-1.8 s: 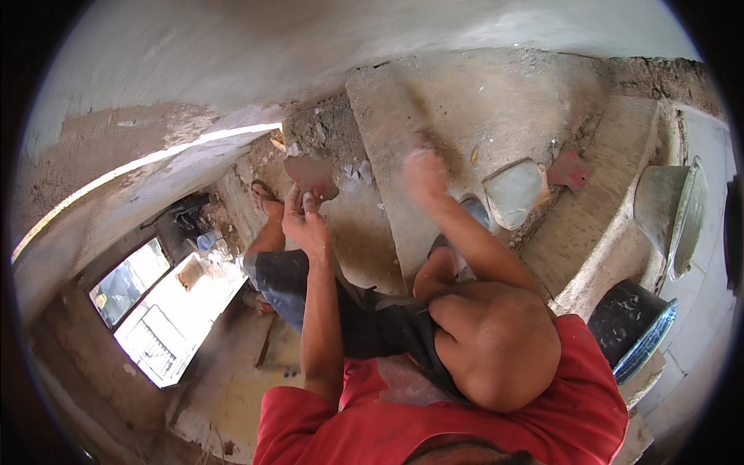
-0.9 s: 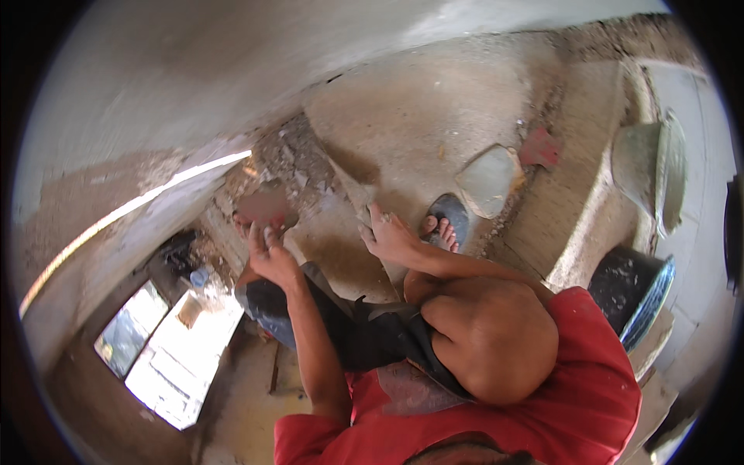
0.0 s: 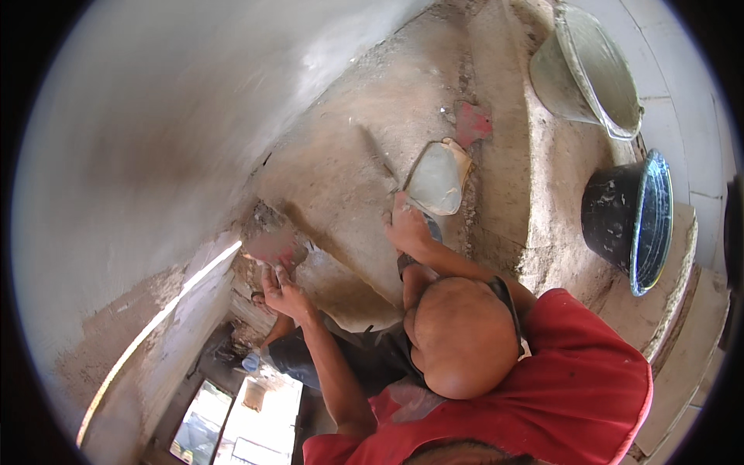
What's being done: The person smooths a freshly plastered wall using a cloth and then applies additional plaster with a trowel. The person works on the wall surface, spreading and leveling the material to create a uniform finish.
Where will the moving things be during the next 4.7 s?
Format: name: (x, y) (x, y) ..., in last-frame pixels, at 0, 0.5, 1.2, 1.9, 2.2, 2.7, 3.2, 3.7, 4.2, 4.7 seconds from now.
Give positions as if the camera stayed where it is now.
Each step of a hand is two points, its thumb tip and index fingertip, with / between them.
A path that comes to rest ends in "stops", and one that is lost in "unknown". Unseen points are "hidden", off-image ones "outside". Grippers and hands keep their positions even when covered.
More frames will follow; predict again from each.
pointed steel trowel with wooden handle: (385, 172) (383, 189) (381, 200) stops
red plastic scraper coated in plaster: (276, 246) (312, 209) (336, 215) (316, 217) stops
black bucket with blue rim and yellow handle: (628, 220) (628, 220) (625, 227) (554, 188) (479, 128) (505, 118) (455, 155) (438, 141) (445, 146) (435, 145)
left hand: (279, 268)/(270, 258) (300, 234)/(294, 223) (320, 203)/(316, 195) (334, 105)/(363, 99) (333, 47)/(357, 44) (390, 66)/(401, 74) (360, 129)/(387, 144) (389, 191)/(388, 182) (401, 198)/(394, 186) (402, 199)/(387, 185)
right hand: (378, 227)/(390, 210) (408, 195)/(423, 176) (644, 280)/(649, 279) (665, 325)/(670, 303) (572, 164)/(558, 160) (594, 178)/(582, 168) (536, 228)/(528, 224) (446, 154)/(451, 140) (407, 161)/(417, 157) (424, 154)/(430, 153)

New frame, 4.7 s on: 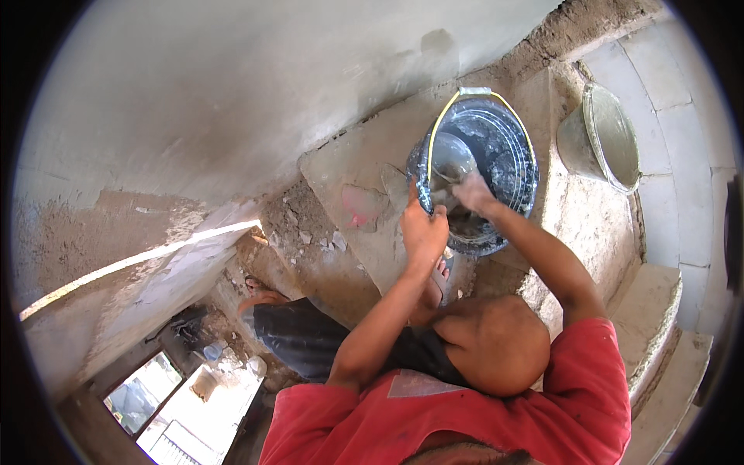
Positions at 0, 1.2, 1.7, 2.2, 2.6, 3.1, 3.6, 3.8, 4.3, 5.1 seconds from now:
pointed steel trowel with wooden handle: (395, 189) (395, 189) (395, 189) (395, 189) (395, 189) (395, 189) (409, 167) (394, 158) (380, 133) (382, 134)
red plastic scraper coated in plaster: (363, 206) (363, 206) (363, 206) (363, 206) (362, 205) (367, 210) (350, 169) (353, 159) (339, 160) (338, 170)
black bucket with blue rim and yellow handle: (473, 172) (458, 155) (517, 120) (674, 231) (631, 262) (625, 254) stops
left hand: (437, 207)/(427, 193) (422, 200)/(418, 186) (487, 160)/(476, 139) (448, 222)/(443, 210) (368, 226)/(338, 216) (365, 225)/(346, 223) (351, 185)/(342, 185) (353, 171)/(345, 172) (340, 170)/(331, 173) (341, 183)/(333, 185)
right hand: (456, 185)/(459, 186) (460, 168)/(457, 166) (597, 184)/(596, 174) (691, 305)/(688, 301) (648, 307)/(642, 299) (454, 224)/(456, 213) (425, 199)/(435, 189) (421, 190)/(427, 177) (411, 153)/(410, 142) (414, 155)/(412, 143)

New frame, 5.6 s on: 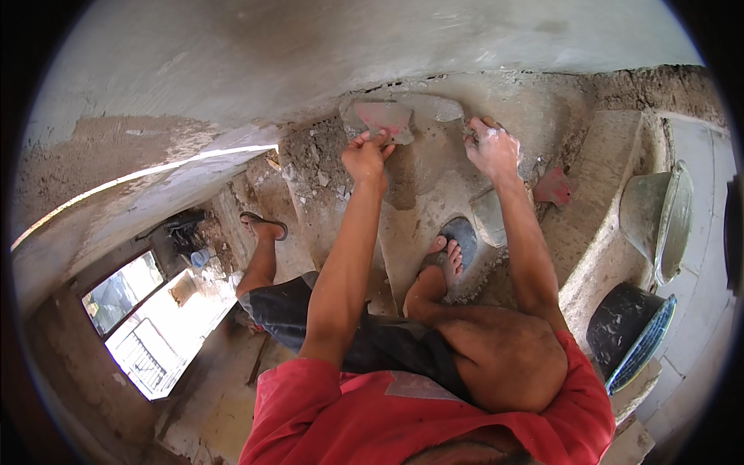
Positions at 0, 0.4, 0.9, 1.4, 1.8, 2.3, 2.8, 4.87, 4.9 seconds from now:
pointed steel trowel with wooden handle: (444, 110) (455, 112) (413, 127) (400, 130) (410, 121) (454, 121) (478, 119) (476, 118) (495, 111)
red plastic scraper coated in plaster: (381, 121) (379, 120) (348, 132) (345, 135) (345, 137) (359, 132) (368, 133) (372, 145) (371, 145)
right hand: (472, 138)/(473, 125) (471, 139)/(473, 138) (420, 138)/(406, 146) (401, 146)/(396, 159) (420, 146)/(426, 146) (466, 138)/(460, 150) (482, 144)/(468, 148) (468, 134)/(473, 148) (476, 132)/(480, 146)

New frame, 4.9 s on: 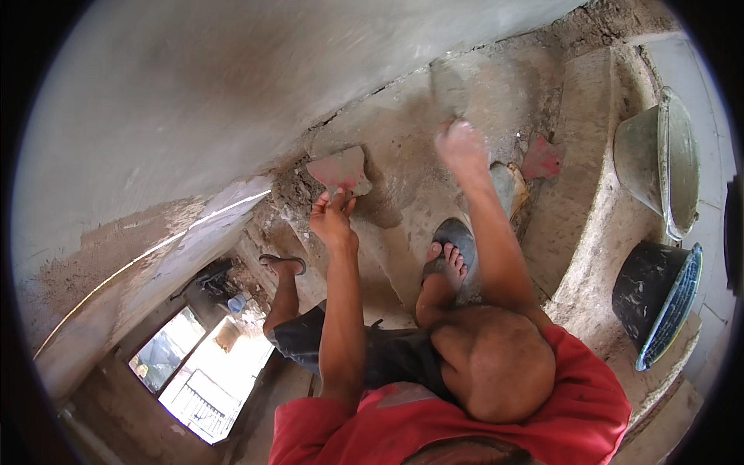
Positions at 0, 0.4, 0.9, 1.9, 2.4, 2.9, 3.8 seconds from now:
pointed steel trowel with wooden handle: (449, 99) (414, 116) (405, 120) (430, 102) stops
red plastic scraper coated in plaster: (339, 171) (346, 159) (344, 164) (349, 166) (350, 161) (353, 161) (356, 148)
left hand: (341, 189)/(331, 191) (346, 177)/(336, 180) (346, 181)/(335, 183) (350, 183)/(342, 184) (350, 176)/(341, 177) (353, 176)/(344, 179) (355, 162)/(347, 163)
right hand: (441, 126)/(452, 137) (412, 140)/(425, 150) (400, 147)/(410, 155) (453, 135)/(455, 118) stops

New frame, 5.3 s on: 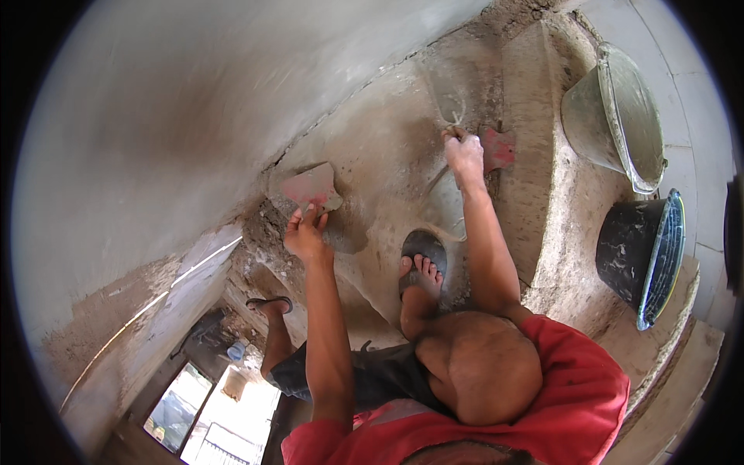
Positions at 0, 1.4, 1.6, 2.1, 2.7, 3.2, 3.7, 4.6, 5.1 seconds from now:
pointed steel trowel with wooden handle: (449, 105) (461, 61) (429, 86) (416, 96) (418, 100) (424, 95) (412, 105) (375, 124) (365, 131)
right hand: (447, 132)/(455, 128) (455, 79)/(458, 95) (435, 102)/(442, 112) (416, 113)/(426, 123) (423, 116)/(431, 124) (408, 122)/(417, 133) (398, 129)/(410, 140) (378, 144)/(388, 157) (369, 152)/(379, 161)

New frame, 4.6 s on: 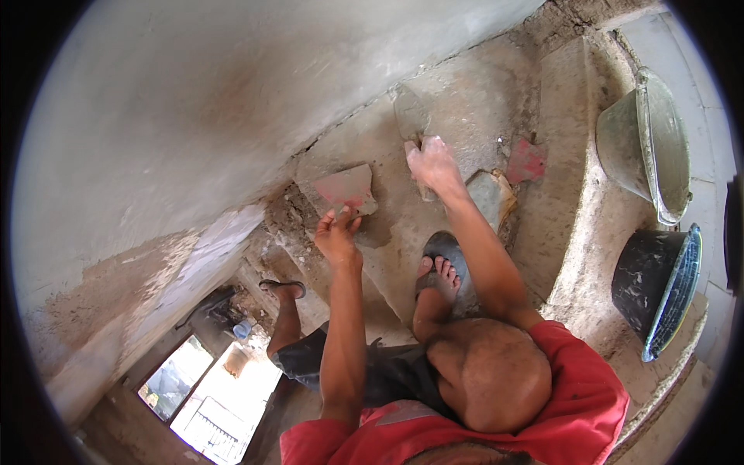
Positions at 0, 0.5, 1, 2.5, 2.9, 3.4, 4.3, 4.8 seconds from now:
pointed steel trowel with wooden handle: (412, 121) (401, 127) (414, 124) (406, 131) (395, 137) (382, 145) (372, 151) (402, 138)
red plastic scraper coated in plaster: (346, 189) (346, 188) (340, 191) (342, 192) (342, 193) (340, 193) (318, 215) (331, 211)
left hand: (345, 208)/(334, 210) (344, 207)/(333, 209) (342, 208)/(332, 210) (342, 210)/(334, 210) (343, 210)/(337, 210) (342, 210)/(332, 212) (321, 232)/(316, 232) (331, 229)/(328, 229)
right hand: (412, 141)/(421, 156) (402, 148)/(411, 159) (399, 152)/(408, 162) (401, 158)/(406, 162) (399, 161)/(392, 169) (397, 168)/(390, 175) (403, 190)/(402, 172) (440, 171)/(432, 152)

